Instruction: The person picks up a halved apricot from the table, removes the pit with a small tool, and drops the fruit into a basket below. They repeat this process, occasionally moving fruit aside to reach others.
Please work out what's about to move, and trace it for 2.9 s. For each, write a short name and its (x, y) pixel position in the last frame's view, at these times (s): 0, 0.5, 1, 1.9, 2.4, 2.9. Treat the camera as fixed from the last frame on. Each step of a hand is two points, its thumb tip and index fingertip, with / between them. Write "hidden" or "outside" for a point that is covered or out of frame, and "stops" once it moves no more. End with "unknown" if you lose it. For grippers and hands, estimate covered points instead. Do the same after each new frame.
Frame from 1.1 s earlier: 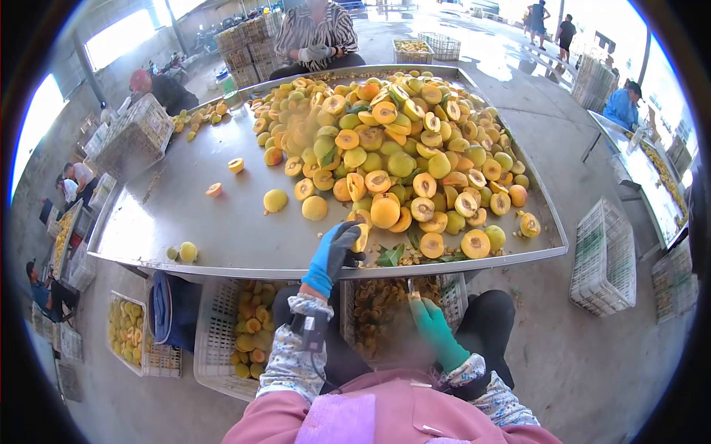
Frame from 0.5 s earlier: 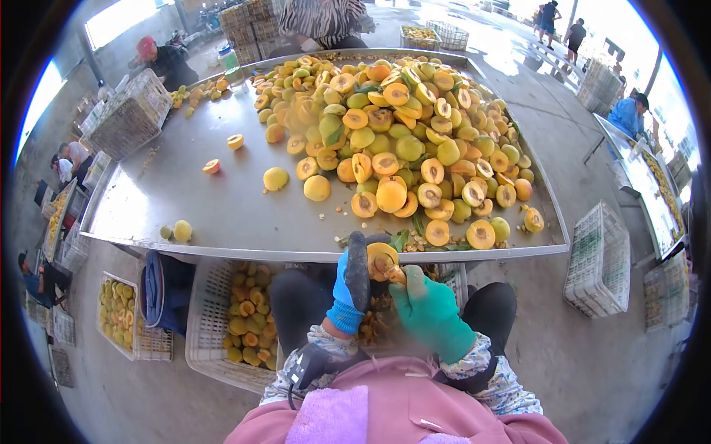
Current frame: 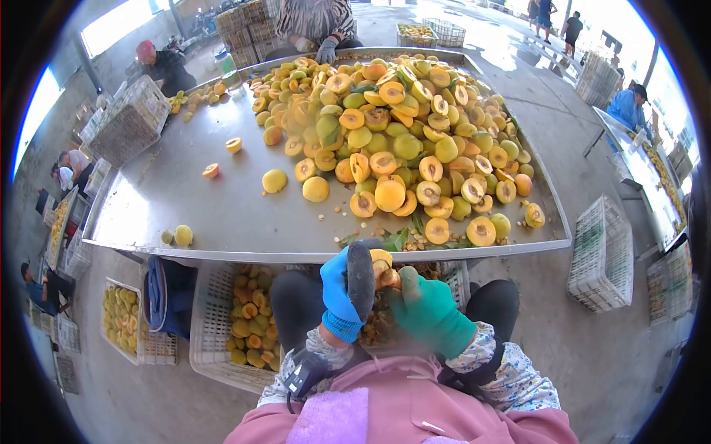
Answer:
yellow apricot half: (380, 264) (385, 267) (411, 262) (410, 271) (283, 234) hidden
small pitting tool with wooden handle: (392, 280) (392, 282) (431, 288) (423, 316) (426, 319) (404, 335)
left hand: (365, 249)/(382, 249) (374, 243)/(382, 257) (406, 235)/(417, 257) (406, 257)/(422, 254) (262, 214)/(281, 214) (374, 341)/(363, 307)
right hand: (391, 292)/(403, 285) (386, 293)/(393, 292) (430, 286)/(424, 314) (437, 304)/(421, 332) (426, 327)/(427, 331) (402, 336)/(411, 342)

